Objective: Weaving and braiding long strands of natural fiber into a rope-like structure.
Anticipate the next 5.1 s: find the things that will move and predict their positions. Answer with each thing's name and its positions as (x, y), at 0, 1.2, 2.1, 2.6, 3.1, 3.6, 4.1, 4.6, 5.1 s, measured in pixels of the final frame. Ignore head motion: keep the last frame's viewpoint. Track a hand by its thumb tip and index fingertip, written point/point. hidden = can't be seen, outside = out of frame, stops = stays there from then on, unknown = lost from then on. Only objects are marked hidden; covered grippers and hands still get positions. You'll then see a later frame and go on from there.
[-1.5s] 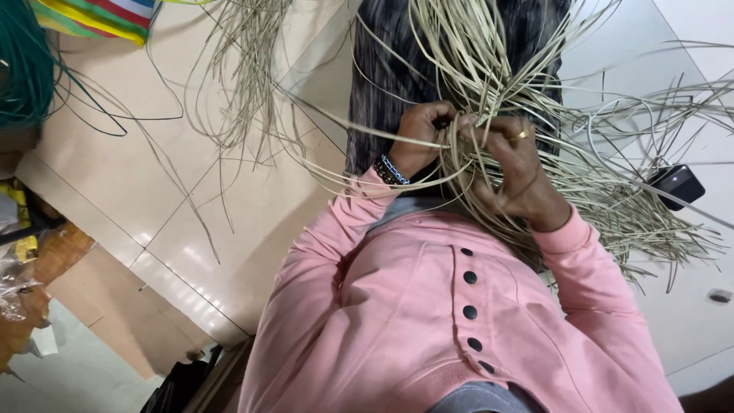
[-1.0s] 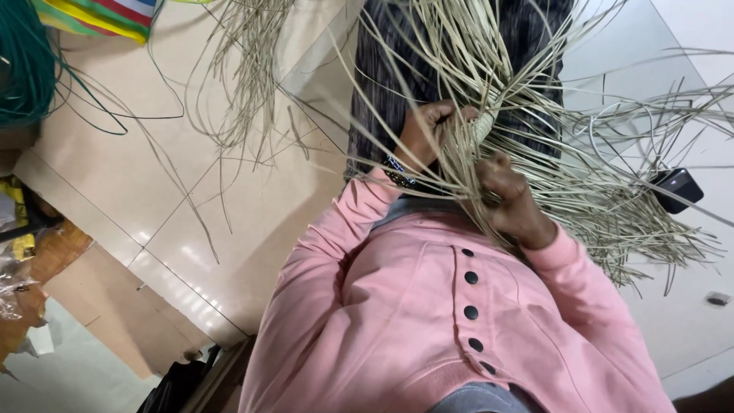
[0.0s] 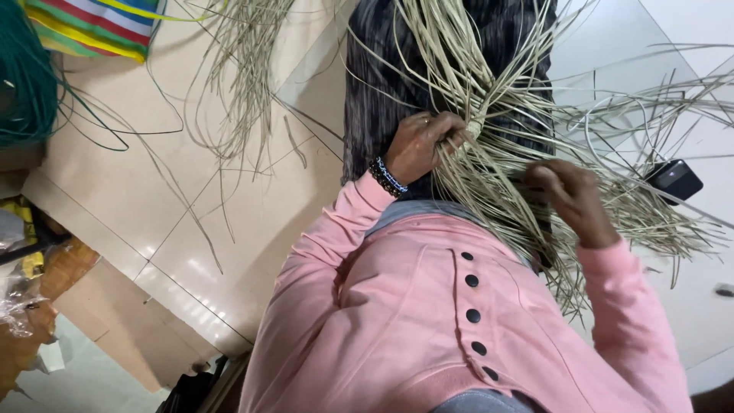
left hand: (464, 130)/(461, 124) (457, 147)/(457, 146) (460, 130)/(454, 130) (459, 111)/(452, 132) (446, 143)/(437, 142) (436, 142)/(439, 149) (446, 146)/(450, 145) (444, 140)/(448, 131) (451, 152)/(451, 145)
right hand: (539, 172)/(530, 169) (446, 163)/(469, 183) (461, 147)/(470, 141) (348, 286)/(324, 285) (489, 138)/(488, 165) (482, 155)/(476, 160) (475, 141)/(456, 141) (465, 140)/(453, 141) (462, 143)/(455, 138)

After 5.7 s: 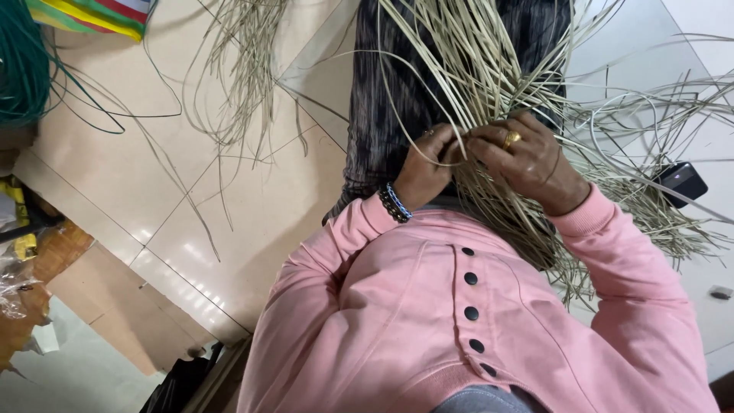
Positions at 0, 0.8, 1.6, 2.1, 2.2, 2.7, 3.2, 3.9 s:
left hand: (459, 141)/(468, 139) (469, 155)/(472, 134) (465, 142)/(468, 133) (463, 137)/(471, 131) (465, 144)/(477, 132) (457, 131)/(465, 133) (468, 144)/(467, 133) (467, 144)/(466, 139)
right hand: (472, 154)/(469, 145) (472, 132)/(470, 124) (475, 120)/(472, 115) (479, 136)/(479, 141) (476, 125)/(474, 127) (471, 144)/(475, 153) (476, 134)/(471, 120) (473, 139)/(477, 135)

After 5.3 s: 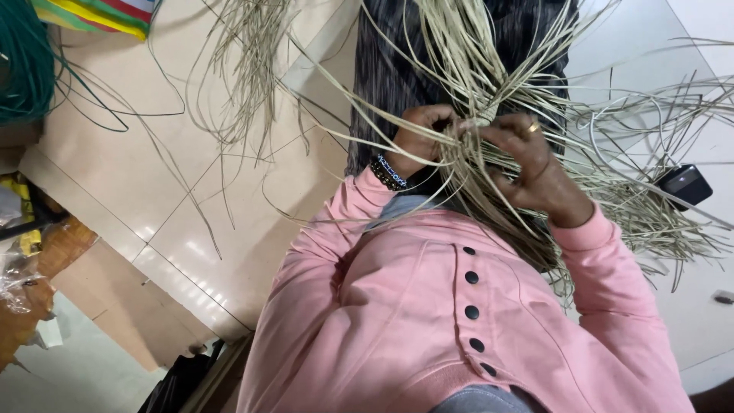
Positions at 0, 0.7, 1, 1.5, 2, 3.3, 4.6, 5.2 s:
partly woven bundle of pale fiber strands: (482, 122) (476, 119) (475, 120) (480, 126) (479, 124) (482, 111) (496, 117) (496, 120)
left hand: (461, 122)/(455, 132) (459, 110)/(455, 124) (457, 124)/(458, 118) (474, 136)/(453, 125) (458, 102)/(452, 100) (460, 117)/(419, 151) (496, 118)/(484, 140) (465, 153)/(462, 143)
right hand: (483, 163)/(474, 135) (507, 235)/(507, 217) (625, 280)/(626, 275) (569, 181)/(565, 175) (460, 171)/(490, 189) (458, 148)/(469, 146) (343, 259)/(334, 255) (520, 125)/(502, 143)

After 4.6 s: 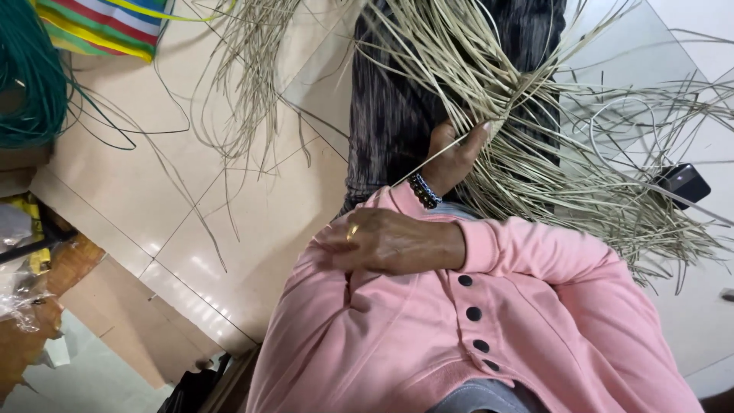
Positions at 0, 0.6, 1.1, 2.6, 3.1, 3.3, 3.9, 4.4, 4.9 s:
left hand: (491, 124)/(481, 145) (462, 157)/(458, 147) (458, 134)/(453, 140) (459, 143)/(461, 142) (458, 138)/(464, 138) (466, 149)/(471, 131) (465, 141)/(470, 132) (459, 132)/(468, 124) (467, 142)/(464, 140)
right hand: (343, 262)/(334, 258) (515, 130)/(498, 148) (510, 148)/(501, 160) (472, 138)/(468, 136) (473, 152)/(470, 152) (474, 133)/(466, 134) (479, 142)/(473, 139) (480, 143)/(480, 146) (474, 125)/(474, 120)

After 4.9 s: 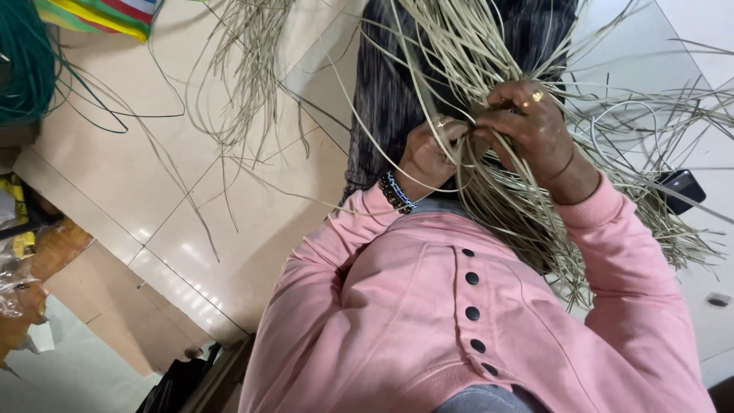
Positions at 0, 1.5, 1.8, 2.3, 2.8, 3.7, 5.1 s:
left hand: (471, 141)/(468, 140) (475, 144)/(468, 125) (480, 140)/(473, 120) (478, 141)/(472, 123) (473, 140)/(473, 124) (481, 114)/(471, 112) (469, 116)/(462, 119)
right hand: (478, 125)/(479, 119) (472, 130)/(477, 136) (474, 119)/(478, 125) (475, 130)/(476, 124) (474, 133)/(487, 130) (467, 208)/(457, 166) (623, 293)/(600, 292)

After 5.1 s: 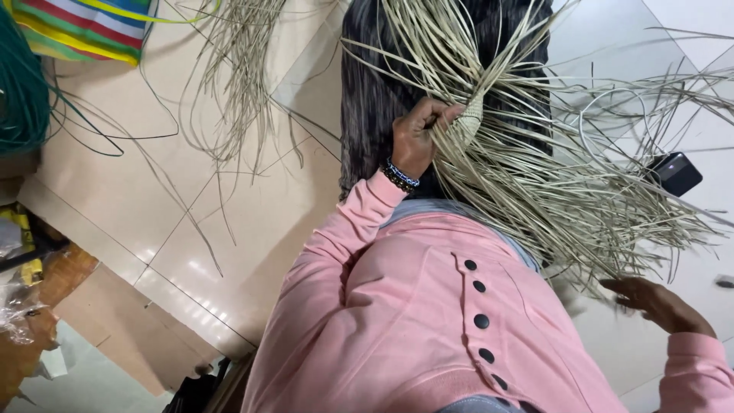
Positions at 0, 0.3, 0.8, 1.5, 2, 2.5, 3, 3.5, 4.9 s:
left hand: (455, 113)/(449, 117) (456, 119)/(447, 118) (465, 115)/(457, 108) (389, 11)/(399, 23) (342, 55)/(351, 58) (455, 122)/(441, 135) (454, 124)/(451, 117) (456, 122)/(445, 105) (455, 166)/(452, 160)
right hand: (625, 283)/(603, 283) (642, 280)/(640, 294) (471, 172)/(475, 170) (435, 177)/(441, 144) (434, 164)/(456, 180) (436, 161)/(456, 172) (464, 125)/(456, 107) (456, 131)/(460, 116) (506, 113)/(489, 138)

